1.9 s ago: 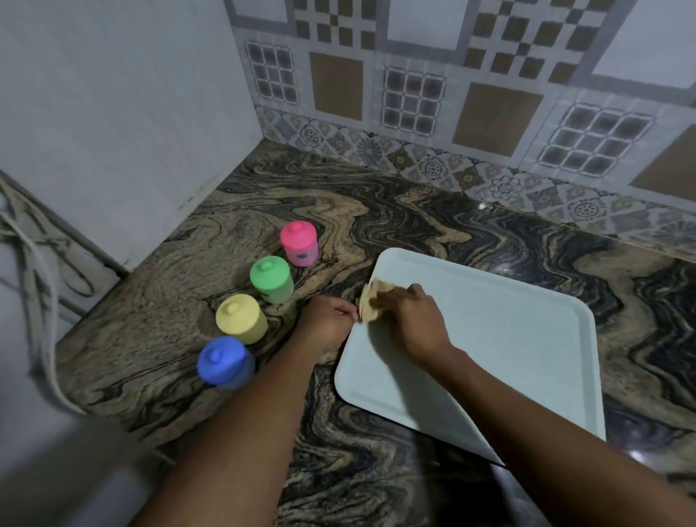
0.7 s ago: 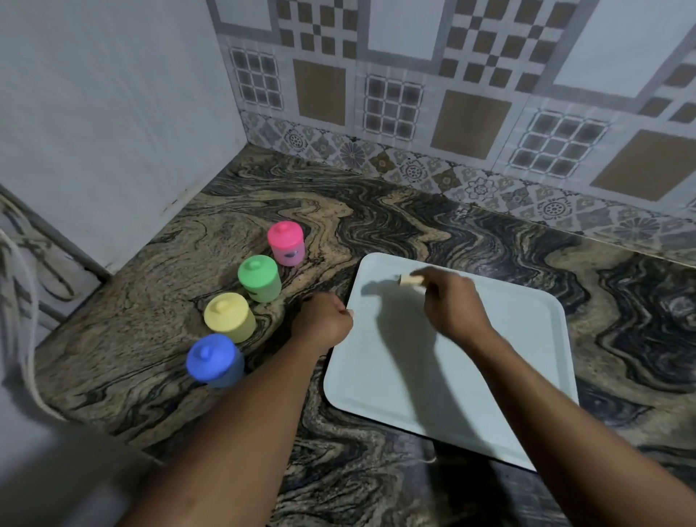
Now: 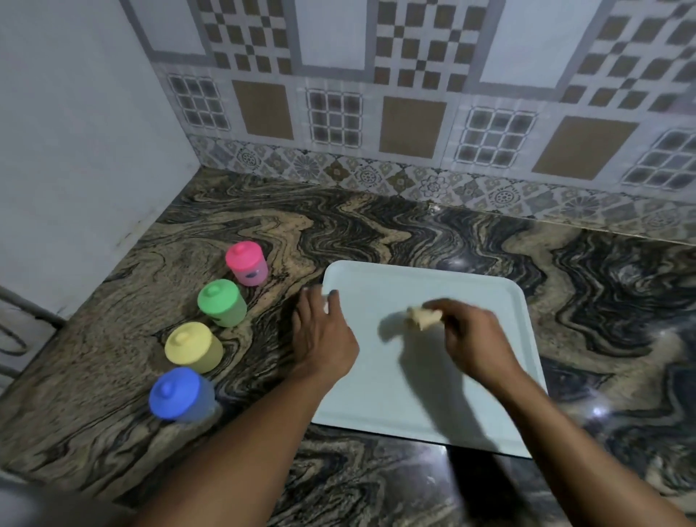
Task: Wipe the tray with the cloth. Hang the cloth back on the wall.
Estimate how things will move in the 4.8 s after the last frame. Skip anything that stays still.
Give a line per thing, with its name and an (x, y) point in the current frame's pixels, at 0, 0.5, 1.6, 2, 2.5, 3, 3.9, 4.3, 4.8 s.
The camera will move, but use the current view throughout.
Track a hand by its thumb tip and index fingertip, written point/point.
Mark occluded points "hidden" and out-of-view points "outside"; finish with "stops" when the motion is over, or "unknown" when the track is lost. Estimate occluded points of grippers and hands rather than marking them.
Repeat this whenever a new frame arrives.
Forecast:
yellow cloth: (425, 317) (443, 420) (475, 419) (394, 287) (222, 222) (21, 190) outside outside outside
left hand: (343, 323)/(334, 291) (395, 328)/(382, 292) (399, 325)/(383, 292) (375, 270)/(377, 273) (207, 174)/(210, 180) outside outside outside outside
right hand: (452, 327)/(425, 307) (441, 468)/(426, 432) (499, 426)/(474, 410) (411, 286)/(397, 275) (203, 204)/(201, 217) outside/(8, 168) (32, 120)/(9, 136) outside outside

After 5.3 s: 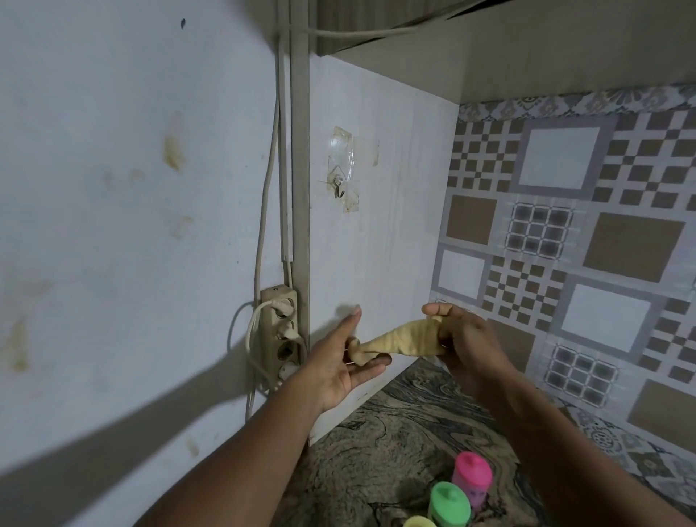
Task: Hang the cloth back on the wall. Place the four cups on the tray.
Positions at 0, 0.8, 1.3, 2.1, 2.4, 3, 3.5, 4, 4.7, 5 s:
yellow cloth: (407, 339) (359, 220) (343, 209) (338, 215) (339, 230) stops
blue lidded cup: outside outside outside outside outside outside outside outside (526, 513) outside
yellow lidded cup: (419, 523) (419, 523) (419, 523) (419, 523) (419, 523) (419, 523) (419, 523) outside (599, 526) outside
left hand: (367, 317)/(367, 344) (325, 209)/(333, 191) (322, 209)/(322, 207) (332, 256)/(336, 217) (332, 268)/(338, 234) (399, 423)/(396, 385) outside outside outside/(515, 482) outside
right hand: (444, 332)/(424, 315) (393, 209)/(370, 200) (359, 201)/(346, 197) (362, 222)/(352, 208) (368, 242)/(366, 222) (416, 379)/(406, 370) outside/(415, 498) outside/(413, 493) outside/(585, 477) outside

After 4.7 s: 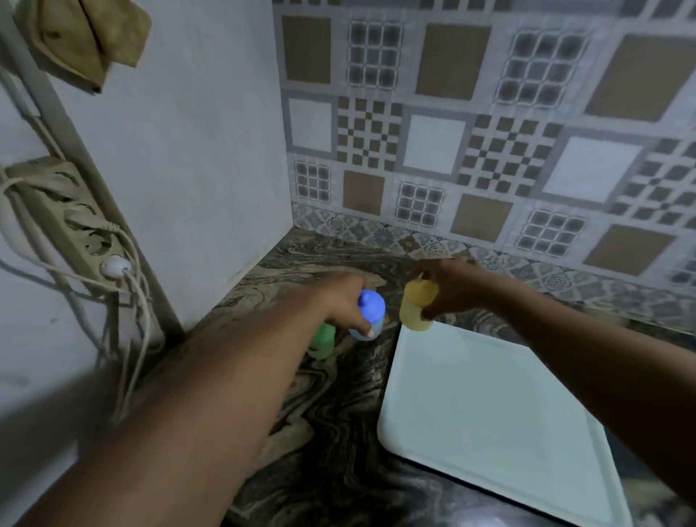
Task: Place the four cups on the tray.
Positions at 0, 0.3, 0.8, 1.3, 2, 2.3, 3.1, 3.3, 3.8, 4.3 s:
blue lidded cup: (369, 314) (428, 328) (435, 323) stops
yellow lidded cup: (418, 304) (471, 327) (461, 331) stops
green lidded cup: (322, 340) (322, 340) (322, 340) (322, 340) (325, 335) (325, 336) (473, 290) (510, 326) (527, 354) (491, 272)
pink lidded cup: (339, 305) (339, 305) (339, 305) (339, 305) (341, 306) (338, 312) (520, 296) (552, 332) (563, 358) (575, 362)
left hand: (373, 335)/(362, 296) (428, 351)/(420, 314) (429, 336)/(430, 305) (425, 332)/(426, 285) (329, 356)/(317, 310) (330, 354)/(315, 321) (480, 312)/(471, 274) (517, 344)/(507, 305) (525, 367)/(525, 330) (514, 360)/(508, 325)
right hand: (420, 317)/(411, 275) (468, 342)/(461, 298) (460, 347)/(457, 315) (452, 335)/(459, 299) (347, 319)/(335, 281) (340, 321)/(333, 291) (515, 302)/(516, 263) (546, 338)/(545, 301) (550, 374)/(555, 332) (566, 369)/(579, 353)

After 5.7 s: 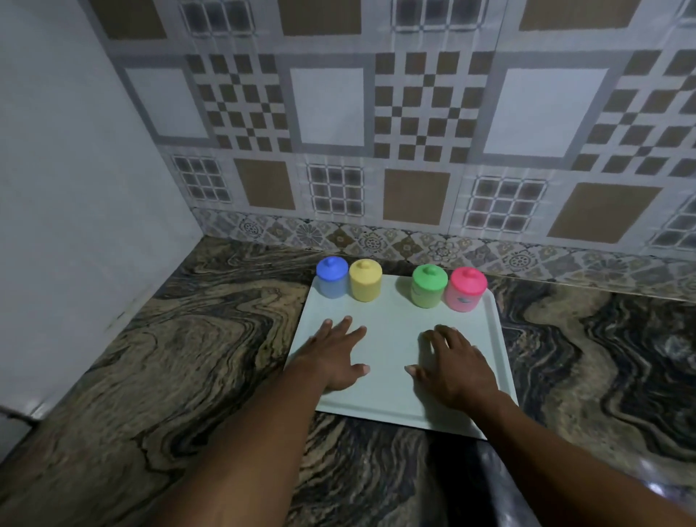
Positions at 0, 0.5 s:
pale blue tray: (400, 346) (400, 327)
left hand: (367, 364)/(363, 323) (368, 339)/(367, 301)
right hand: (409, 364)/(426, 333) (407, 338)/(425, 311)

